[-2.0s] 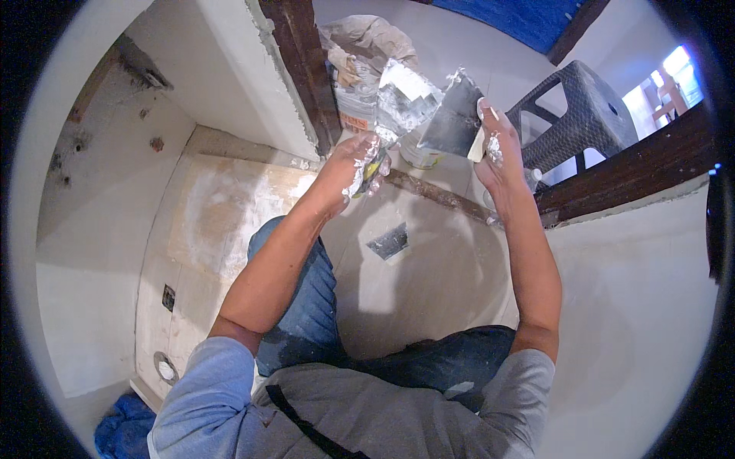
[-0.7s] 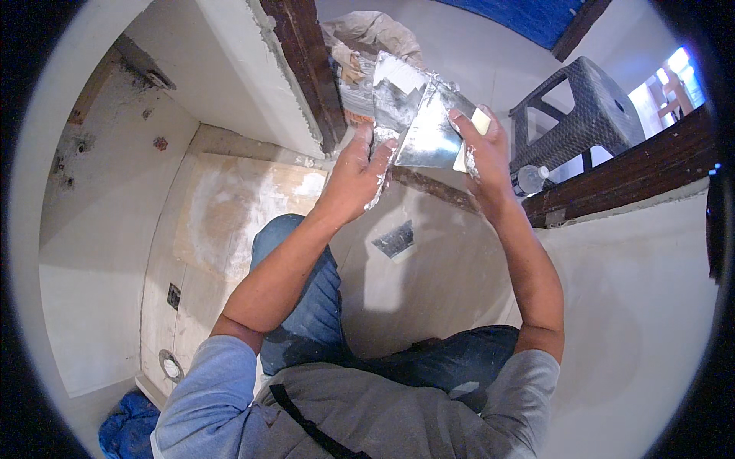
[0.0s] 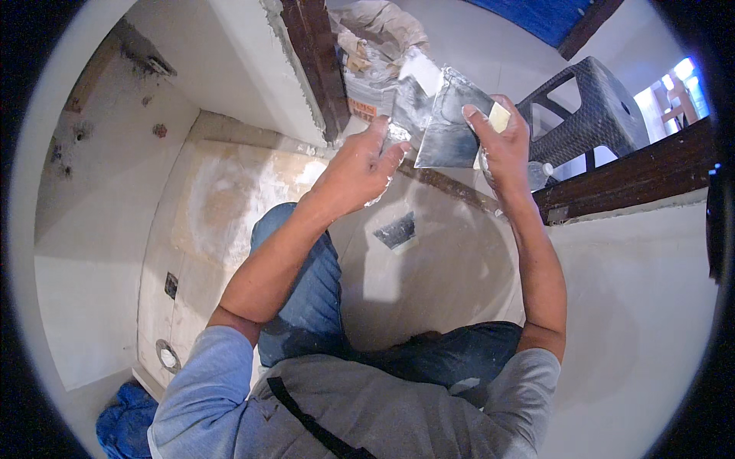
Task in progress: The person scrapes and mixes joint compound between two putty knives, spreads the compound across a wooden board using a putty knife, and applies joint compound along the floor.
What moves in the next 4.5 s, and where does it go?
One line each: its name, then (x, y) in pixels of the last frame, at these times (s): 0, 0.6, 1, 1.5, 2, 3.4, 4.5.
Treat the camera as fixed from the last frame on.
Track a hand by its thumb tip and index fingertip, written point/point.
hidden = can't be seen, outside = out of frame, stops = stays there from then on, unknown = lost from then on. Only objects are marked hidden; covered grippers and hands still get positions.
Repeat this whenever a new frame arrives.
putty knife with yellow and black handle: (407, 112) (410, 116) (418, 144) (410, 145) (414, 152) (389, 110) (407, 126)
wide steel scraper with cream grip: (459, 124) (472, 116) (470, 132) (479, 127) (459, 151) (426, 107) (457, 108)
left hand: (400, 147)/(395, 135) (399, 151)/(391, 130) (405, 155)/(401, 141) (407, 166)/(396, 152) (410, 169)/(400, 152) (395, 135)/(393, 137) (408, 162)/(393, 143)
right hand: (467, 108)/(471, 106) (475, 105)/(486, 103) (471, 107)/(483, 103) (472, 111)/(479, 104) (456, 122)/(469, 110) (447, 140)/(435, 116) (452, 130)/(453, 94)

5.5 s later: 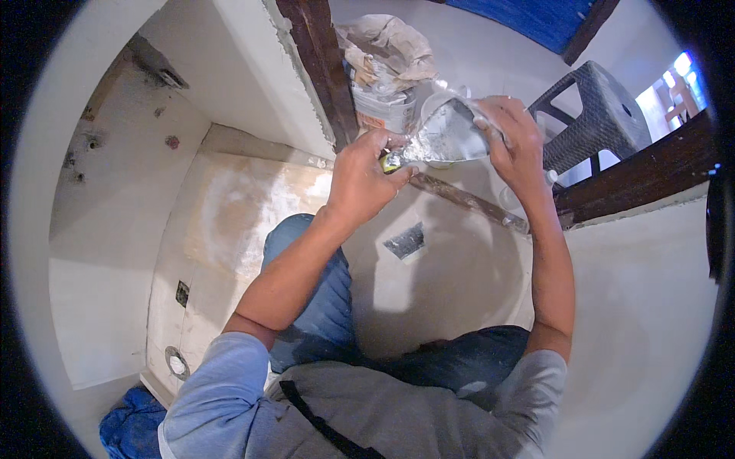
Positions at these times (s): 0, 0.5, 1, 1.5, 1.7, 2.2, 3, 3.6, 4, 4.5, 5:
putty knife with yellow and black handle: (430, 147) (431, 147) (438, 149) (395, 113) (400, 125) (389, 142) (382, 127) (382, 131) (356, 155) (356, 160) (346, 158)
wide steel scraper with cream grip: (482, 117) (491, 116) (502, 117) (465, 132) (493, 114) (456, 132) (467, 144) (467, 127) (437, 156) (414, 181) (436, 154)
left hand: (408, 167)/(394, 138) (411, 166)/(390, 128) (416, 165)/(409, 152) (375, 124)/(375, 125) (381, 140)/(367, 124) (366, 156)/(350, 136) (365, 145)/(349, 121) (348, 107)/(337, 96) (324, 96)/(327, 106) (325, 100)/(334, 99) (296, 100)/(306, 109)
right hand: (487, 123)/(480, 106) (494, 124)/(484, 105) (515, 97)/(497, 106) (479, 111)/(479, 119) (498, 112)/(502, 102) (465, 137)/(463, 126) (474, 126)/(473, 126) (484, 104)/(475, 106) (439, 125)/(442, 129) (403, 163)/(419, 152) (436, 132)/(446, 137)

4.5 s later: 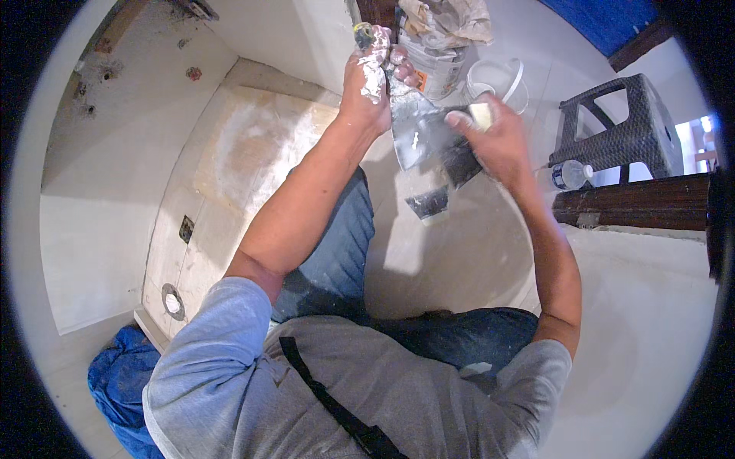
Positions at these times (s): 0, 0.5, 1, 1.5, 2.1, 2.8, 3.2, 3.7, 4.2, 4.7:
putty knife with yellow and black handle: (403, 106) (393, 102) (400, 99) (392, 103) (399, 102) (373, 118) (383, 117) (389, 118) (403, 112) (341, 120)
wide steel scraper with cream grip: (459, 140) (485, 118) (438, 118) (460, 114) (470, 128) (486, 108) (496, 96) (468, 127) (492, 115) (486, 160)
left hand: (379, 37)/(389, 39) (346, 32)/(357, 43) (361, 61)/(358, 65) (321, 67)/(358, 81) (353, 86)/(351, 71) (304, 36)/(357, 40) (340, 35)/(384, 41) (375, 29)/(407, 46) (372, 31)/(395, 44) (302, 87)/(305, 92)
right hand: (452, 118)/(469, 112) (489, 96)/(496, 104) (454, 136)/(459, 126) (481, 99)/(465, 99) (464, 126)/(470, 114) (494, 101)/(499, 96) (509, 89)/(514, 87) (482, 98)/(486, 103) (495, 102)/(508, 105) (489, 146)/(496, 137)

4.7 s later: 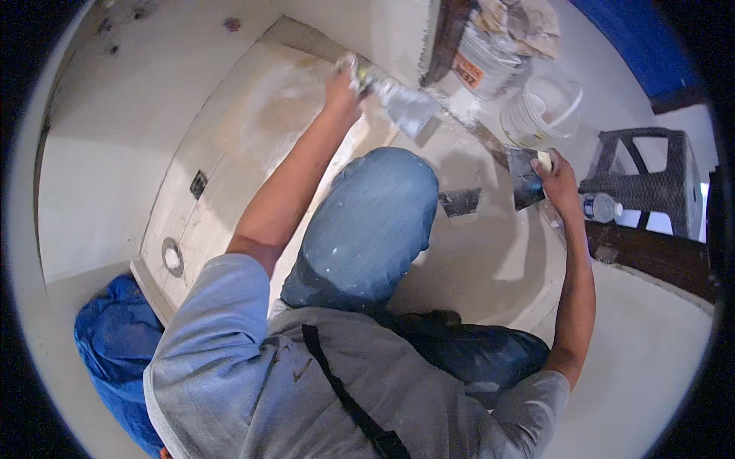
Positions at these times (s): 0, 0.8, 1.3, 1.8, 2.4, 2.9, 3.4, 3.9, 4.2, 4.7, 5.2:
putty knife with yellow and black handle: (393, 100) (465, 93) (512, 132) (542, 102) (507, 55) (514, 25) (520, 28) (512, 49) (518, 60) (508, 47) (508, 47)
wide steel scraper with cream grip: (528, 176) (516, 206) (529, 171) (534, 161) (497, 154) (516, 178) (516, 183) (522, 185) (520, 185) (501, 194) (462, 181)
plaster-stained wooden board: (281, 117) (281, 117) (281, 117) (281, 117) (281, 117) (281, 117) (281, 117) (281, 117) (281, 117) (281, 117) (308, 125)
left hand: (358, 56)/(360, 62) (417, 58)/(415, 62) (476, 45)/(482, 38) (497, 15)/(492, 6) (438, 14)/(434, 13) (451, 6)/(453, 8) (496, 33)/(475, 28) (502, 57)/(477, 35) (502, 67)/(502, 72) (305, 122)/(303, 114) (270, 190)/(275, 194)
right hand: (536, 163)/(542, 155) (522, 198)/(530, 185) (540, 168)/(536, 159) (555, 131)/(545, 134) (511, 140)/(507, 138) (525, 172)/(526, 167) (526, 177)/(534, 180) (526, 174)/(538, 172) (526, 181)/(535, 175) (506, 196)/(508, 190) (470, 174)/(470, 166)

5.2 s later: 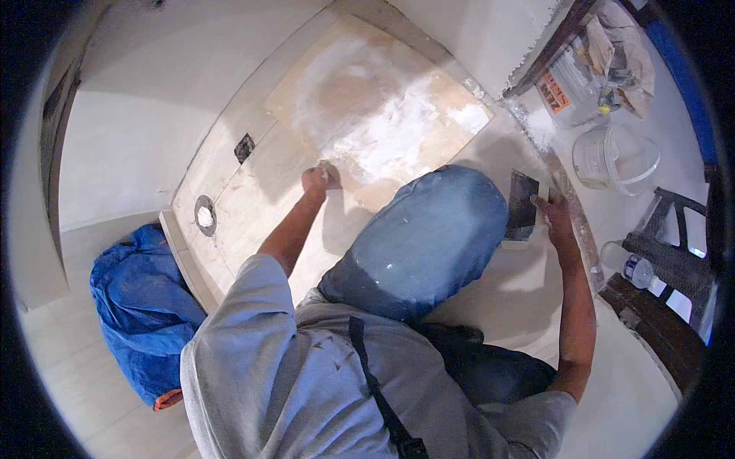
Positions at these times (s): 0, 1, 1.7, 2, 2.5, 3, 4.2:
wide steel scraper with cream grip: (524, 207) (450, 168) (445, 172) (434, 156) (443, 114) (460, 117) (373, 302)
plaster-stained wooden board: (373, 109) (366, 106) (362, 120) (343, 114) (304, 107) (339, 133) (392, 246)
left hand: (320, 167)/(324, 171) (264, 92)/(256, 96) (261, 98)/(265, 101) (218, 112)/(227, 112) (153, 161)/(161, 151) (178, 204)/(188, 206) (280, 322)/(295, 301)
right hand: (533, 202)/(534, 192) (462, 162)/(461, 163) (458, 169)/(457, 170) (448, 146)/(443, 146) (454, 100)/(451, 104) (460, 128)/(472, 110) (423, 328)/(405, 296)

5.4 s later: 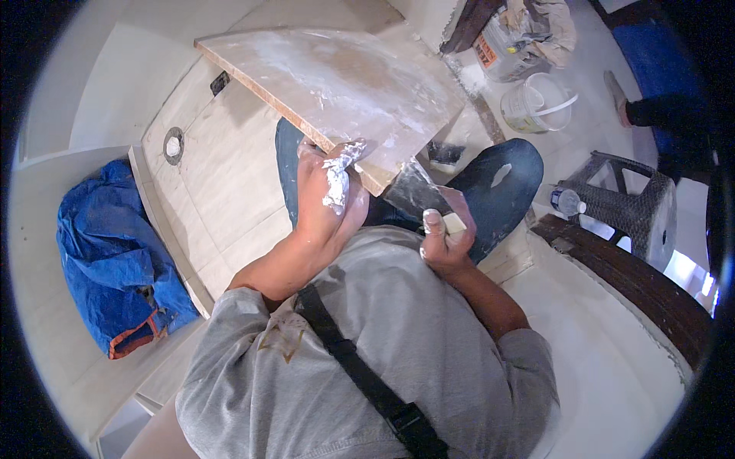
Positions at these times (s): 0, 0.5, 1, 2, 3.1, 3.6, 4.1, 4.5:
wide steel scraper with cream grip: (423, 199) (444, 148) (375, 144) (362, 129) (319, 108) (307, 153) (273, 100) (354, 61)
plaster-stained wooden board: (350, 92) (337, 89) (323, 102) (325, 105) (316, 111) (314, 112) (312, 118) (311, 125)
left hand: (362, 143)/(343, 118) (327, 147)/(318, 126) (315, 174)/(308, 157) (328, 199)/(309, 167) (336, 211)/(312, 168) (322, 188)/(302, 161) (324, 195)/(293, 160) (324, 210)/(296, 178)
right hand: (429, 210)/(430, 191) (442, 150)/(445, 130) (399, 171)/(384, 147) (389, 146)/(371, 126) (346, 120)/(328, 104) (340, 165)/(318, 142) (297, 117)/(281, 102) (355, 70)/(360, 63)

